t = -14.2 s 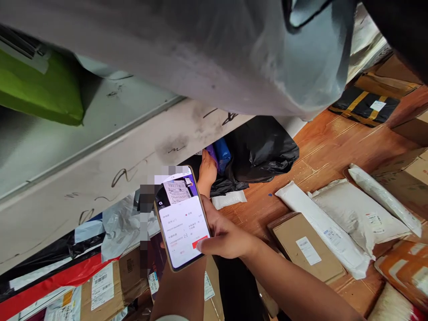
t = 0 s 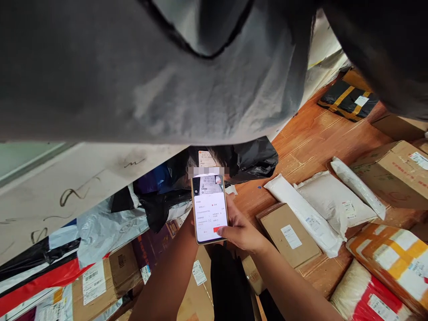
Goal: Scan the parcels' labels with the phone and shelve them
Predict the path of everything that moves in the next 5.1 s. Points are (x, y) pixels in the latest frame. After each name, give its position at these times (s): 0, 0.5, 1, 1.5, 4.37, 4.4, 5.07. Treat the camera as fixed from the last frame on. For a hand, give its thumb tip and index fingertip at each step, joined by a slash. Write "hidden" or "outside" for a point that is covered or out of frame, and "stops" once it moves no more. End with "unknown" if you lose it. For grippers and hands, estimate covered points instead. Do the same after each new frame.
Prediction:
smartphone: (209, 207) (203, 223) (255, 254) (335, 301) (284, 215) (283, 214) (299, 208)
large black plastic parcel: (253, 159) (253, 159) (253, 159) (253, 159) (236, 196) (236, 194) (224, 171)
small black plastic parcel: (201, 162) (196, 167) (191, 172) (173, 166) (221, 181) stops
right hand: (217, 235)/(212, 194) (211, 255)/(203, 211) unknown

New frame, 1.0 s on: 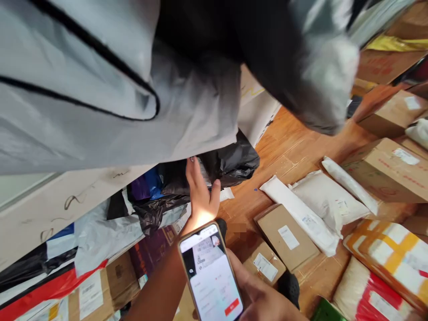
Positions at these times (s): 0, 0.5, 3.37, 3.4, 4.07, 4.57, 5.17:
smartphone: (238, 249) (305, 285) (269, 214) (268, 213) (270, 205) (246, 168) (249, 170)
large black plastic parcel: (235, 160) (235, 160) (225, 198) (224, 196) (213, 175) (217, 177) (216, 178)
small black plastic parcel: (179, 178) (166, 174) (198, 184) stops
left hand: (222, 179)/(206, 157) (180, 184)/(183, 176) (228, 237)/(196, 211) (230, 236)/(201, 212) (227, 211)/(231, 196) stops

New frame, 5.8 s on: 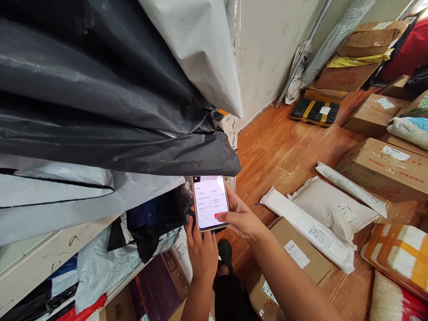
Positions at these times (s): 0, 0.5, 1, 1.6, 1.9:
smartphone: (211, 201) (242, 226) (239, 212) (241, 252) hidden
large black plastic parcel: (197, 201) (206, 208) (206, 208) (197, 198) (193, 196)
small black plastic parcel: (167, 212) (167, 212) (163, 211) (151, 223) (151, 223)
left hand: (211, 230)/(209, 218) (186, 228)/(169, 218) (165, 204)/(165, 208) (183, 232)/(175, 213) unknown
right hand: (218, 221)/(213, 179) (266, 235)/(241, 214) (242, 211)/(237, 203) (244, 248)/(235, 240) unknown

